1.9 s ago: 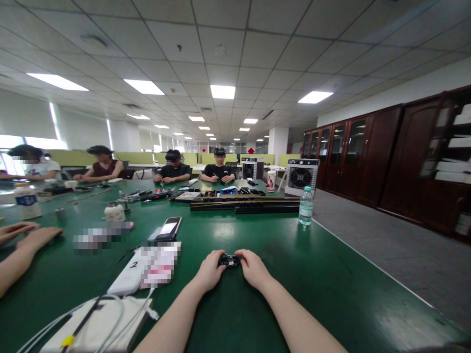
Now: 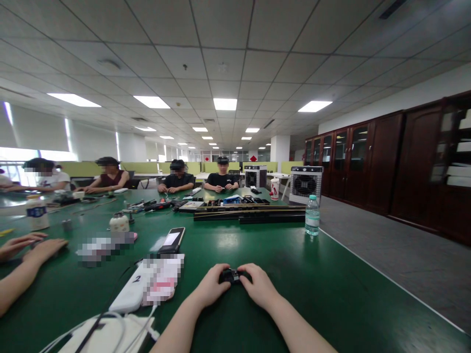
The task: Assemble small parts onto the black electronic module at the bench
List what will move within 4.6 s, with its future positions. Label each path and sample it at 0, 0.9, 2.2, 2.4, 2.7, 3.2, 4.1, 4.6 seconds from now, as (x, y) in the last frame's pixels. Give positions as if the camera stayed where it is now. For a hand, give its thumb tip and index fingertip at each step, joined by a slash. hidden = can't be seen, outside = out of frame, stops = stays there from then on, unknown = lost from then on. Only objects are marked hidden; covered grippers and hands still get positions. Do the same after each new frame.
right hand: (242, 277)/(237, 272) (240, 285)/(236, 278) (249, 266)/(246, 259) (251, 264)/(248, 256) (254, 261)/(250, 254) (256, 259)/(252, 251) (251, 264)/(248, 258) (247, 270)/(245, 264)

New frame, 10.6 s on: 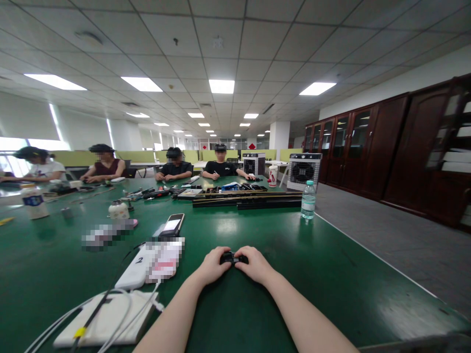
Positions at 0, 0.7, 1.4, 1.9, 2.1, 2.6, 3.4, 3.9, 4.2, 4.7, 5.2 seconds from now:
small white component: hidden (240, 252) (245, 245) (246, 244) (247, 243) (247, 243) (245, 247) (237, 254) (236, 255) (235, 260) hidden
right hand: (237, 265)/(234, 258) (241, 256)/(237, 251) (247, 249)/(244, 241) (248, 246)/(245, 240) (249, 246)/(245, 239) (249, 246)/(245, 240) (245, 250)/(242, 244) (238, 259)/(234, 254) (237, 259)/(233, 254) (237, 266)/(234, 259) (241, 264)/(236, 253)

